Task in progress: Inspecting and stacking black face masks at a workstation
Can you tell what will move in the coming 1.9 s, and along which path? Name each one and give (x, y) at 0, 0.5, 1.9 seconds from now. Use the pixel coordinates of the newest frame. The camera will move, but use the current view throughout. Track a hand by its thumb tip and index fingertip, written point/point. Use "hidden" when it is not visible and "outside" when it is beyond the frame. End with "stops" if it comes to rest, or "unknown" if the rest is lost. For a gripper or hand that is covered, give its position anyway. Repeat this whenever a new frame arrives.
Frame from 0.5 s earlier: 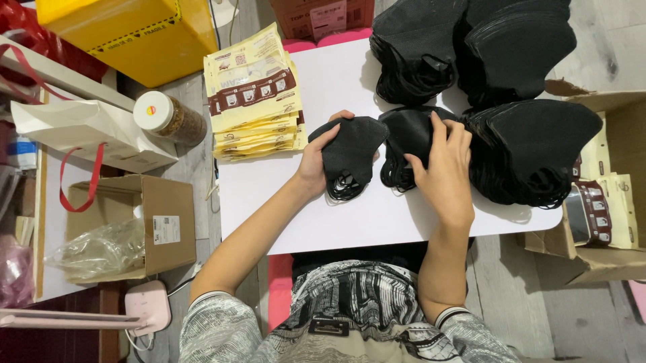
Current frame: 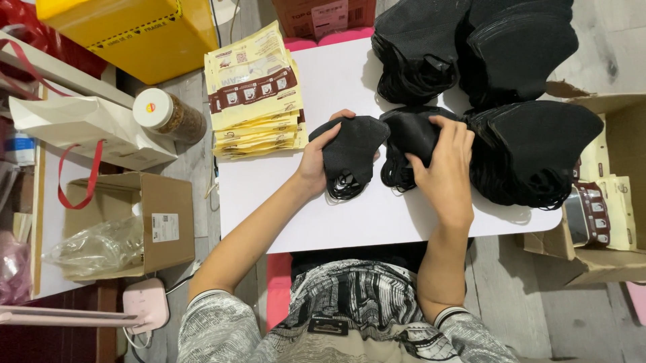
right hand: (410, 160)/(432, 119) (408, 156)/(424, 114) (441, 137)/(469, 105)

